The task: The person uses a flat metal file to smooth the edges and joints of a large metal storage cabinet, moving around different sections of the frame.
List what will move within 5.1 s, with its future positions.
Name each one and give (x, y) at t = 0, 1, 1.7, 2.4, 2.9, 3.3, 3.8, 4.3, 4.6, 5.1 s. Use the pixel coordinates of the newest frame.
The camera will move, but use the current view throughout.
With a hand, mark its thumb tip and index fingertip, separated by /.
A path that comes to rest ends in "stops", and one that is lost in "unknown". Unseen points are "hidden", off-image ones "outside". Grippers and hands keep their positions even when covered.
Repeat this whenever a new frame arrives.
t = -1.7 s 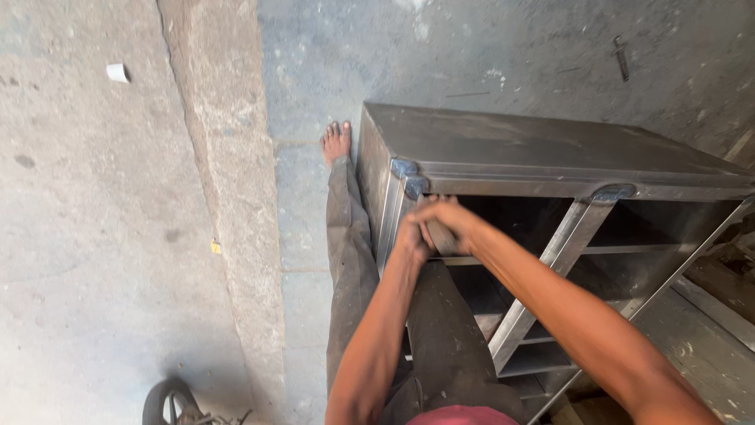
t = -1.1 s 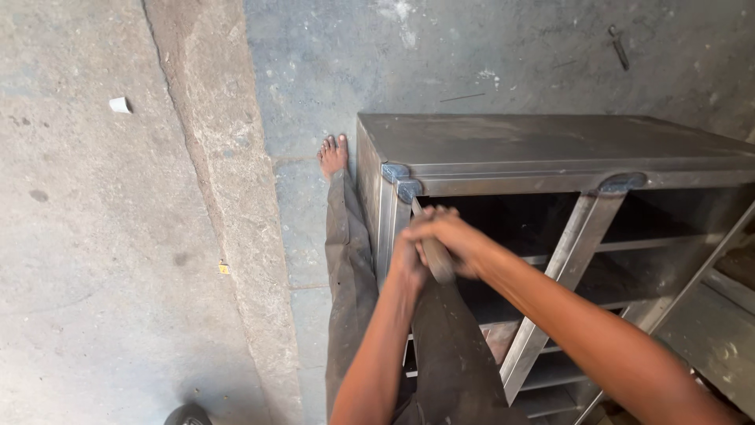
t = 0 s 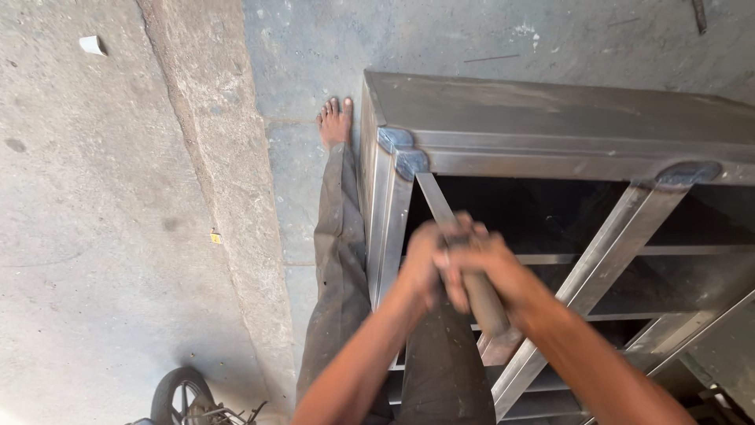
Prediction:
flat metal file with wooden handle: (453, 240) (455, 272) (407, 206) (465, 268) (464, 228) (455, 226) (436, 244) (476, 309) outside (660, 212)
left hand: (458, 228)/(467, 223) (474, 257)/(477, 250) (413, 193)/(426, 188) (480, 256)/(481, 250) (482, 212)/(474, 208) (472, 204)/(472, 200) (445, 223)/(459, 226) (398, 234)/(409, 250) (418, 148)/(414, 156) outside
right hand: (442, 257)/(450, 271) (450, 298)/(440, 267) (388, 213)/(394, 209) (462, 295)/(453, 259) (466, 243)/(450, 226) (445, 237)/(430, 227) (423, 261)/(426, 226) (469, 356)/(481, 311) outside (638, 232)/(611, 233)

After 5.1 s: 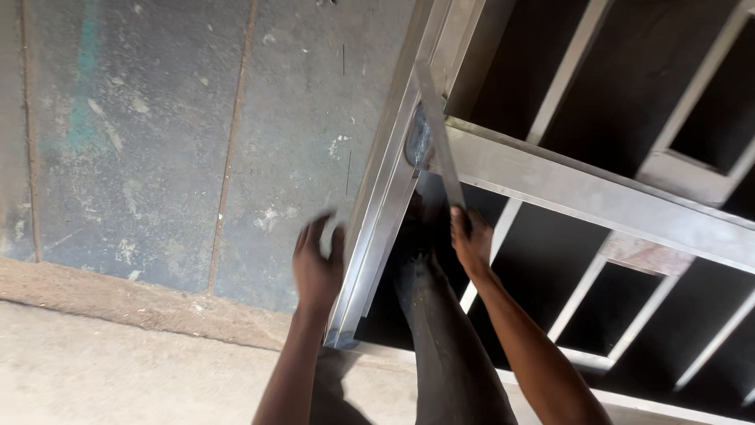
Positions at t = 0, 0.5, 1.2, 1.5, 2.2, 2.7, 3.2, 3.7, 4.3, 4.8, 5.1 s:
flat metal file with wooden handle: (448, 171) (430, 192) (430, 167) (424, 211) (434, 149) (429, 185) (426, 205) (424, 213) (433, 157) (425, 197) (432, 162)
left hand: (340, 226)/(330, 211) (434, 124)/(410, 85) (440, 129)/(429, 83) (441, 174)/(432, 122) (428, 124)/(414, 88) (428, 136)/(417, 89) (441, 165)/(430, 114) (426, 162)/(415, 116) (430, 140)/(416, 96) (429, 161)/(415, 108) (432, 142)/(417, 94)
right hand: (452, 210)/(451, 224) (433, 228)/(436, 236) (430, 212)/(428, 228) (427, 238)/(427, 247) (437, 187)/(438, 213) (429, 219)/(427, 240) (426, 232)/(429, 237) (428, 246)/(425, 262) (432, 207)/(431, 230) (427, 232)/(425, 252) (434, 212)/(431, 240)

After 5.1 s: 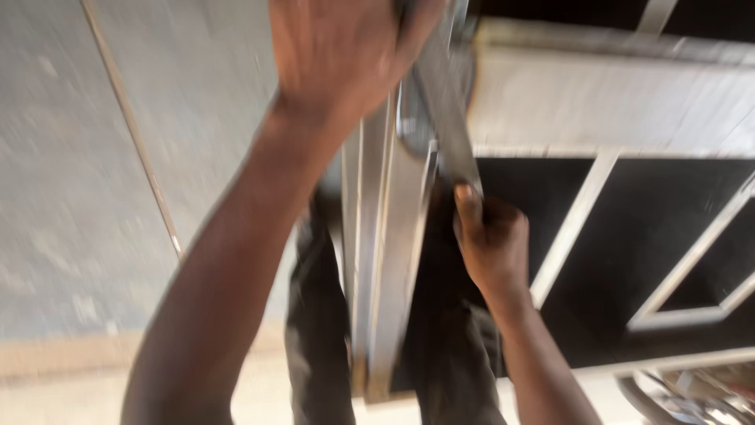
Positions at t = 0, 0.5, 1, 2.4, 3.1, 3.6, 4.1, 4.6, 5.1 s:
flat metal file with wooden handle: (452, 136) (457, 175) (461, 241) (534, 298) (415, 191) (271, 44) (356, 126) (413, 175) (538, 366)
left hand: (448, 100)/outside (445, 113)/(395, 35) (463, 173)/(418, 84) (403, 241)/(336, 186) (490, 144)/(577, 163) (376, 90)/(372, 66) (404, 114)/(434, 131) (441, 180)/(471, 174) (558, 303)/(584, 313)
right hand: (469, 216)/(472, 260) (466, 242)/(469, 244) (463, 268)/(465, 295) (552, 420)/(586, 369) (328, 378)/(426, 315) outside/(149, 7) (311, 165)/(360, 216) (349, 167)/(363, 197) outside/(548, 405)

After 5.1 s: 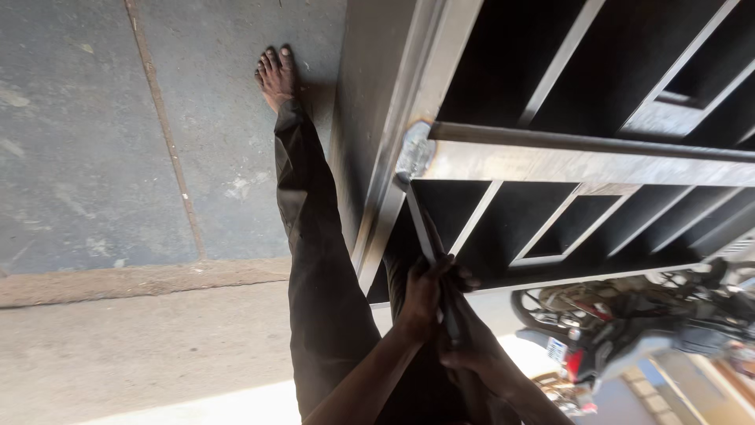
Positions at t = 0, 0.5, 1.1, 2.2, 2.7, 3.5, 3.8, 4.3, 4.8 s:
flat metal file with wooden handle: (441, 277) (451, 295) (399, 243) (439, 138) (483, 143) (431, 122) (401, 113) (414, 127) (443, 132)
left hand: (450, 256)/(459, 260) (444, 250)/(454, 258) (405, 222)/(421, 219) (288, 258)/(263, 246) (420, 139)/(357, 134) (361, 141)/(313, 134) (348, 144)/(299, 149) (346, 160)/(294, 162) (381, 141)/(325, 147)
right hand: (446, 360)/(445, 292) (456, 339)/(438, 280) (384, 270)/(383, 259) (483, 151)/(495, 134) (525, 129)/(539, 109) (494, 111)/(510, 97) (485, 97)/(507, 83) (482, 103)/(502, 83) (495, 117)/(511, 104)

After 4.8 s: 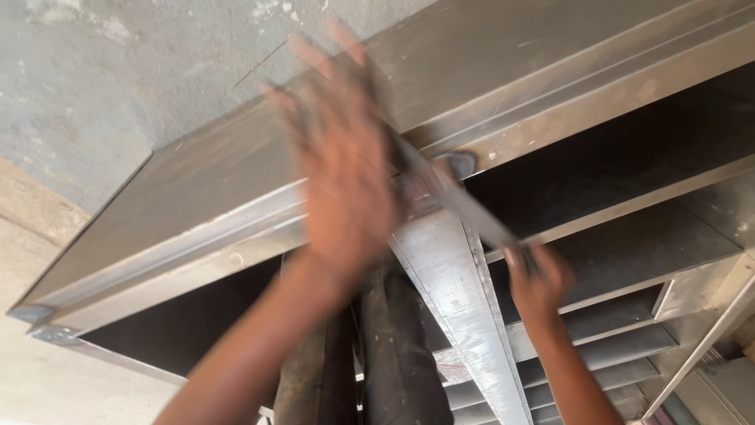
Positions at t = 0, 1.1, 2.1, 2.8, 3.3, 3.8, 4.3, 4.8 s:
flat metal file with wooden handle: (472, 210) (434, 150) (479, 232) outside outside (356, 332) (447, 373) (450, 366)
left hand: (422, 144)/(356, 62) (350, 84)/(240, 19) (325, 305)/(284, 256) (484, 380)/(516, 411) (458, 332)/(476, 347) (401, 299)/(398, 267) (468, 309)/(485, 309) (452, 296)/(479, 272)
right hand: (505, 245)/(517, 245) (491, 203)/(516, 211) (497, 272)/(512, 255) outside/(483, 402) outside/(428, 379) (211, 382)/(285, 306) outside/(475, 346) outside/(461, 325)

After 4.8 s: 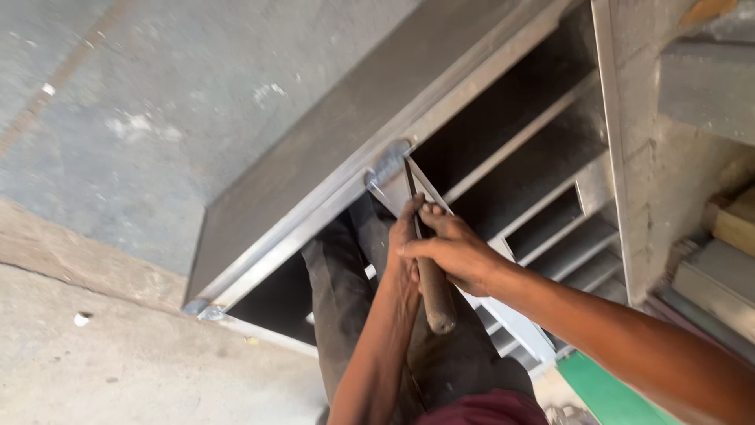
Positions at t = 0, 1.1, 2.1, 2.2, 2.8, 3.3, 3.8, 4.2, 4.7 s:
flat metal file with wooden handle: (420, 230) (450, 218) (449, 270) (449, 272) (413, 257) (506, 411) (541, 384) (483, 320) (451, 246)
left hand: (415, 208)/(426, 198) (441, 192)/(450, 194) (441, 233)/(457, 234) (439, 234)/(456, 238) (409, 216)/(426, 222) (436, 373)/(429, 345) (412, 340)/(368, 298) (345, 206)/(319, 190) (419, 177)/(406, 171)
right hand: (404, 247)/(418, 211) (434, 236)/(447, 237) (441, 300)/(445, 245) (439, 301)/(441, 243) (407, 285)/(416, 227) outside/(512, 390) (517, 413)/(526, 397) (473, 346)/(484, 314) (444, 271)/(452, 234)

